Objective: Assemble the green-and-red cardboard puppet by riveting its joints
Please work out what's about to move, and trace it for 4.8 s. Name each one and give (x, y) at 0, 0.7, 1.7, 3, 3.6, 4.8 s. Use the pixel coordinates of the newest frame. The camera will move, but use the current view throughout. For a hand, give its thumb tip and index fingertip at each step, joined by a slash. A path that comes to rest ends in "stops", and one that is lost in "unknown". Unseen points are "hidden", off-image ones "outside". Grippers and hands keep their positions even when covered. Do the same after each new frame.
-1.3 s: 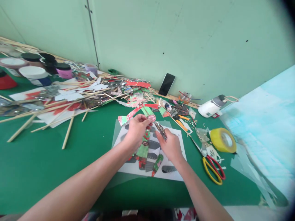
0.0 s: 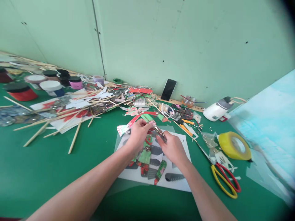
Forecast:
green-and-red puppet upper body with arms: (146, 118) (149, 120) (148, 122) (149, 119) stops
left hand: (155, 122)/(148, 127) (156, 126)/(151, 129) stops

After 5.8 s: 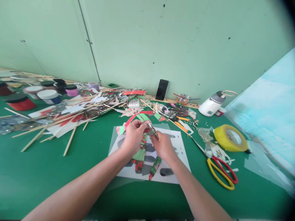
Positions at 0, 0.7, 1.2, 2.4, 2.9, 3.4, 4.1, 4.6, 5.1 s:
green-and-red puppet upper body with arms: (142, 117) (142, 117) (143, 118) (141, 117) (140, 118) (141, 118) (152, 113) (144, 109) (139, 109)
metal hole punch pliers: (153, 131) (154, 130) (155, 132) (151, 133) (151, 134) (151, 134) (161, 128) (152, 120) (146, 121)
left hand: (149, 123)/(145, 127) (150, 122)/(145, 126) (149, 120)/(149, 125) (148, 122)/(148, 125) (147, 123)/(148, 125) (148, 123)/(147, 126) (158, 129)/(161, 139) (158, 128)/(155, 134) (150, 133)/(149, 137)
right hand: (153, 137)/(153, 141) (152, 135)/(153, 139) (152, 136)/(153, 144) (152, 139)/(152, 143) (152, 139)/(152, 142) (151, 137)/(152, 142) (153, 131)/(159, 144) (147, 123)/(147, 136) (140, 126)/(139, 137)

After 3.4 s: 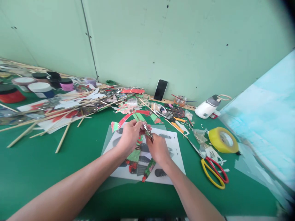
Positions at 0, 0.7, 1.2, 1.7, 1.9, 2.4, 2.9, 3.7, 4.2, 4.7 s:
green-and-red puppet upper body with arms: (139, 117) (150, 113) (143, 108) (137, 107) (137, 108) (139, 106) (136, 112) (142, 113) (146, 118) (148, 123)
metal hole punch pliers: (148, 133) (157, 129) (150, 123) (144, 124) (145, 125) (146, 123) (147, 131) (158, 128) (161, 130) (161, 130)
left hand: (146, 122)/(145, 125) (156, 128)/(158, 139) (155, 127)/(152, 134) (147, 132)/(146, 136) (147, 132)/(147, 136) (149, 128)/(151, 131) (140, 115)/(139, 120) (146, 118)/(145, 126) (149, 123)/(148, 129) (152, 127)/(148, 132)
right hand: (148, 137)/(148, 142) (151, 131)/(156, 143) (145, 123)/(145, 136) (138, 126)/(136, 136) (138, 128)/(135, 135) (139, 125)/(136, 132) (147, 136)/(148, 141) (158, 131)/(160, 128) (174, 124)/(172, 125) (168, 128)/(167, 127)

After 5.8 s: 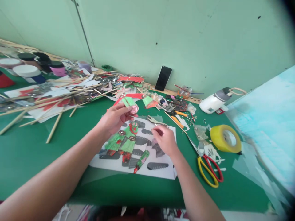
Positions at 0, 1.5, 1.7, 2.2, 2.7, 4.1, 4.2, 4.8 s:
green-and-red puppet upper body with arms: (130, 102) (138, 113) (133, 109) (125, 103) (125, 105) (126, 109) (127, 110) (131, 115)
green-and-red puppet lower body with legs: (123, 142) (123, 142) (123, 142) (123, 142) (118, 145) (112, 148) (112, 148) (116, 151)
metal hole punch pliers: (157, 122) (157, 122) (151, 123) (160, 127) stops
left hand: (133, 109)/(132, 111) (143, 122)/(144, 122) (139, 116)/(138, 116) (132, 110)/(130, 112) (133, 111)/(130, 112) (130, 118)/(123, 119) (131, 118)/(124, 120) (129, 126)/(126, 124)
right hand: (153, 131)/(151, 133) (152, 136)/(152, 139) (157, 123)/(157, 126) (133, 129)/(139, 129) (135, 126)/(136, 129) (133, 131)/(133, 132) (134, 129)/(134, 130) (132, 133)/(130, 134)

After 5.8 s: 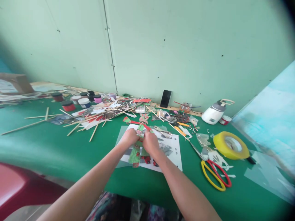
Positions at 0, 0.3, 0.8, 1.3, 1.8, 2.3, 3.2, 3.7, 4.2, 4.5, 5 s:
green-and-red puppet lower body with legs: (137, 152) (141, 151) (143, 149) (141, 148) (141, 148) (141, 149) (140, 148) (142, 149) (141, 148) (142, 146) (142, 153)
left hand: (138, 138)/(137, 135) (141, 136)/(141, 137) (143, 134)/(145, 134) (143, 133)/(145, 134) (144, 133)/(147, 133) (144, 134)/(147, 134) (145, 133)/(148, 133) (146, 134)/(149, 132) (147, 132)/(149, 129) (137, 125)/(138, 127) (144, 131)/(142, 128)
right hand: (143, 139)/(143, 137) (145, 135)/(145, 137) (146, 134)/(146, 134) (147, 135)/(144, 135) (147, 133)/(146, 132) (147, 133)/(147, 133) (146, 131)/(149, 132) (149, 132)/(149, 132) (148, 130)/(149, 130) (149, 130)/(150, 131) (145, 137)/(146, 137)

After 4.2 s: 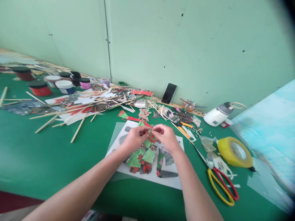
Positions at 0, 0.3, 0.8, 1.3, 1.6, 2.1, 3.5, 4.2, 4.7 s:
green-and-red puppet upper body with arms: (141, 124) (141, 125) (142, 123) (151, 123) (152, 116) (154, 114) (155, 114) (151, 115) (152, 116)
green-and-red puppet lower body with legs: (143, 154) (144, 152) (143, 160) (144, 152) (144, 147) (140, 144) (143, 146) (145, 148) (146, 150)
left hand: (151, 135)/(153, 131) (138, 124)/(138, 126) (144, 131)/(142, 127) (152, 122)/(148, 127) (151, 121)/(150, 123) (152, 119)/(153, 124) (153, 122)/(156, 124) (153, 124)/(151, 126) (151, 127)/(151, 127)
right hand: (152, 132)/(153, 132) (154, 133)/(155, 133) (147, 140)/(149, 139) (154, 133)/(154, 133) (155, 130)/(154, 131) (153, 130)/(151, 131) (156, 129)/(158, 128) (153, 130)/(155, 129) (153, 131)/(155, 133)

